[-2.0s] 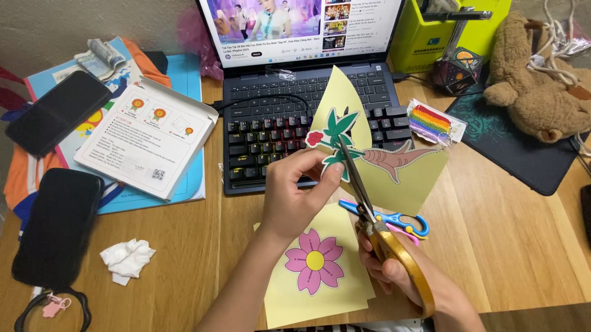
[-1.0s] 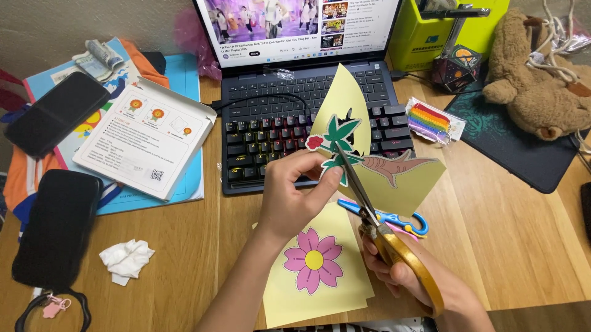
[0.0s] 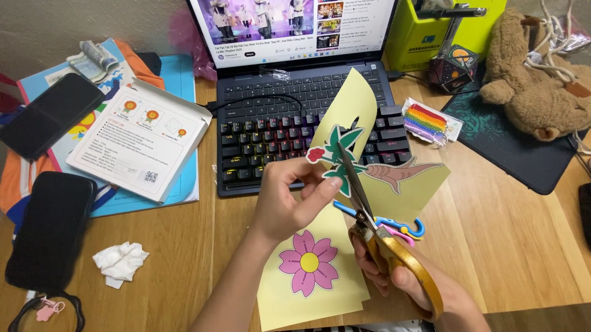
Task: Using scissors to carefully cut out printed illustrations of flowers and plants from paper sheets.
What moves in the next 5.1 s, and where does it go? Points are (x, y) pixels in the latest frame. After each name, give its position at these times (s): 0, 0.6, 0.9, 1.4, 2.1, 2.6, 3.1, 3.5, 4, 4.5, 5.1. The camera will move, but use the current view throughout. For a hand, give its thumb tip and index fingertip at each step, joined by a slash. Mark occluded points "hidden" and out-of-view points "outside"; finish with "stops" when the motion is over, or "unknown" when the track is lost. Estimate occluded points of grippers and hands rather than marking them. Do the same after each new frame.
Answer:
gold-handled scissors: (374, 234) (374, 237) (368, 260) (374, 295) (368, 285) (365, 282) (366, 274) (365, 269) (362, 266) stops
yellow sheet with ginseng plant illustration: (368, 166) (360, 164) (346, 179) (350, 215) (342, 215) (333, 223) (336, 213) (333, 211) (336, 198) (337, 193) (335, 193)
left hand: (337, 181)/(314, 200) (327, 178)/(306, 149) (323, 200)/(316, 199) (328, 239)/(325, 242) (322, 237)/(318, 230) (322, 238)/(288, 209) (323, 227)/(287, 210) (319, 224)/(285, 213) (332, 229)/(299, 197) (321, 218)/(315, 213) (325, 221)/(311, 216)
right hand: (405, 275)/(357, 263) (395, 276)/(357, 258) (384, 302)/(350, 277) outside/(365, 324) (401, 325)/(354, 317) (393, 315)/(347, 310) (395, 310)/(355, 306) (373, 298)/(350, 298) (395, 301)/(354, 296) (391, 304)/(352, 297) (392, 303)/(356, 301)

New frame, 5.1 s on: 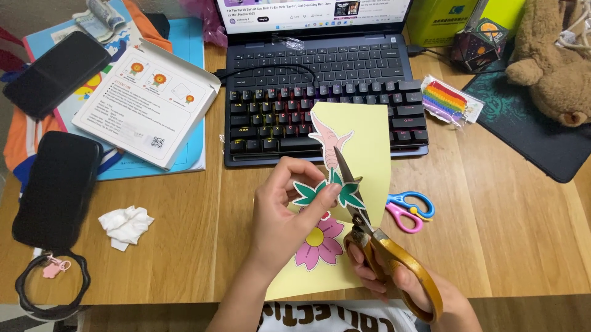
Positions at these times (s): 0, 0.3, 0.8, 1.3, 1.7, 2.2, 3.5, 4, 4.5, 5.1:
left hand: (335, 188)/(321, 182) (335, 185)/(320, 182) (332, 183)/(322, 179) (334, 182)/(328, 189) (333, 182)/(327, 189) (327, 181)/(324, 189) (333, 184)/(332, 192) (334, 190)/(334, 193) (310, 165)/(319, 161) (331, 175)/(336, 179)
right hand: (401, 271)/(361, 272) (401, 271)/(363, 269) (394, 273)/(360, 266) (399, 275)/(365, 271) (400, 276)/(367, 272) (403, 278)/(371, 273) (405, 281)/(361, 271) (411, 271)/(364, 273) (381, 274)/(347, 255) (409, 276)/(358, 280)

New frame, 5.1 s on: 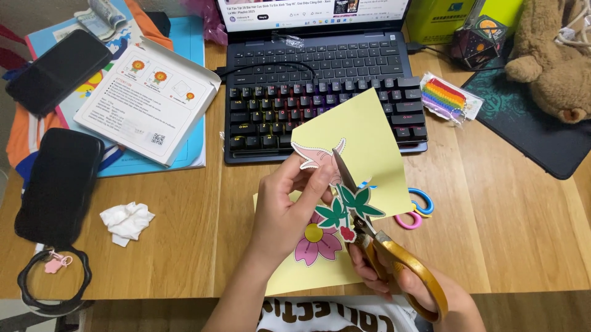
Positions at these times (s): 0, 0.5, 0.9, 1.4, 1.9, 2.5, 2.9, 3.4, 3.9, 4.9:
yellow sheet with ginseng plant illustration: (348, 162) (351, 160) (354, 161) (354, 160) (361, 165) (359, 167) (359, 169) (358, 171) (355, 169) (353, 162)
left hand: (329, 169)/(335, 173) (337, 180)/(312, 165) (337, 180)/(313, 164) (330, 170)/(324, 171) (333, 175)/(330, 165) (339, 187)/(314, 169) (338, 187)/(304, 177) (337, 188)/(301, 177) (336, 188)/(309, 164) (340, 180)/(339, 182)
right hand: (407, 268)/(357, 275) (410, 270)/(360, 272) (410, 270)/(362, 272) (405, 272)/(350, 269) (403, 271)/(359, 272) (403, 280)/(357, 271) (404, 280)/(357, 267) (404, 283)/(363, 271) (403, 285)/(352, 266) (409, 272)/(356, 271)

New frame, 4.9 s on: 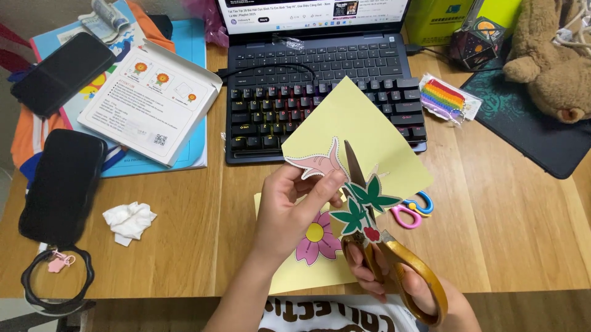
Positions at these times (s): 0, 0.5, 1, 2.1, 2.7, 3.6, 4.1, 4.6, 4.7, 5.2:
right hand: (409, 269)/(356, 270) (413, 270)/(359, 267) (412, 269)/(361, 265) (409, 275)/(364, 268) (410, 276)/(361, 269) (407, 280)/(364, 273) (409, 283)/(356, 267) (410, 280)/(361, 273) (416, 273)/(366, 274) (411, 272)/(361, 267)

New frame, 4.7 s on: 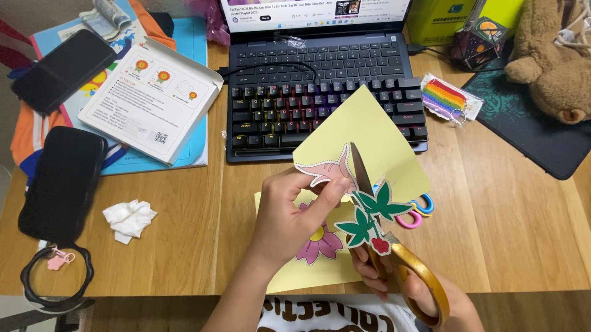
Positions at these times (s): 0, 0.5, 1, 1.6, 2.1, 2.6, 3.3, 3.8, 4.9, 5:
gold-handled scissors: (382, 238) (379, 235) (377, 234) (375, 235) (375, 235) (377, 234) (376, 232) (375, 233) (372, 229) (371, 227)
left hand: (342, 183)/(349, 184) (340, 180)/(345, 179) (336, 178)/(340, 176) (334, 176)/(340, 184) (332, 172)/(336, 188) (336, 175)/(340, 189) (339, 179)/(346, 187) (335, 177)/(340, 183) (341, 177)/(343, 195) (346, 179)/(349, 191)
right hand: (417, 272)/(366, 273) (412, 270)/(361, 266) (400, 274)/(353, 249) (401, 277)/(357, 266) (400, 276)/(357, 267) (402, 273)/(369, 269) (409, 261)/(367, 272) (406, 272)/(362, 273) (398, 262)/(353, 263) (398, 264)/(348, 260)

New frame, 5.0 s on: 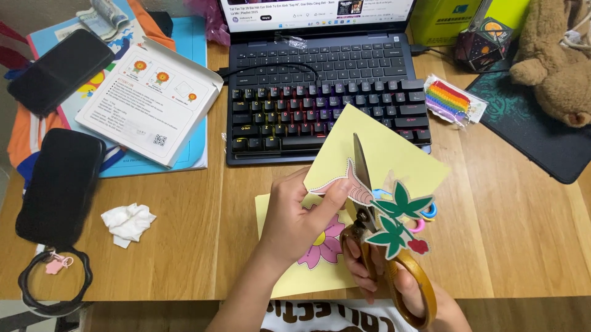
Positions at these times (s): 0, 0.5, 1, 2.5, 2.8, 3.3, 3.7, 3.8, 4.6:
yellow sheet with ginseng plant illustration: (373, 175) (374, 175) (377, 184) (372, 188) (374, 181) (377, 178) (378, 178) (377, 177) (390, 176)
left hand: (348, 185)/(351, 196) (345, 183)/(349, 193) (345, 184)/(340, 208) (337, 183)/(332, 203) (343, 183)/(343, 205) (348, 180)/(349, 200) (347, 180)/(356, 196) (347, 182)/(356, 194) (357, 183)/(355, 205)
right hand: (401, 272)/(350, 265) (404, 270)/(352, 262) (390, 280)/(362, 246) (394, 282)/(359, 239) (400, 279)/(356, 267) (415, 272)/(358, 262) (410, 269)/(351, 257) (408, 269)/(351, 260) (407, 266)/(356, 258)

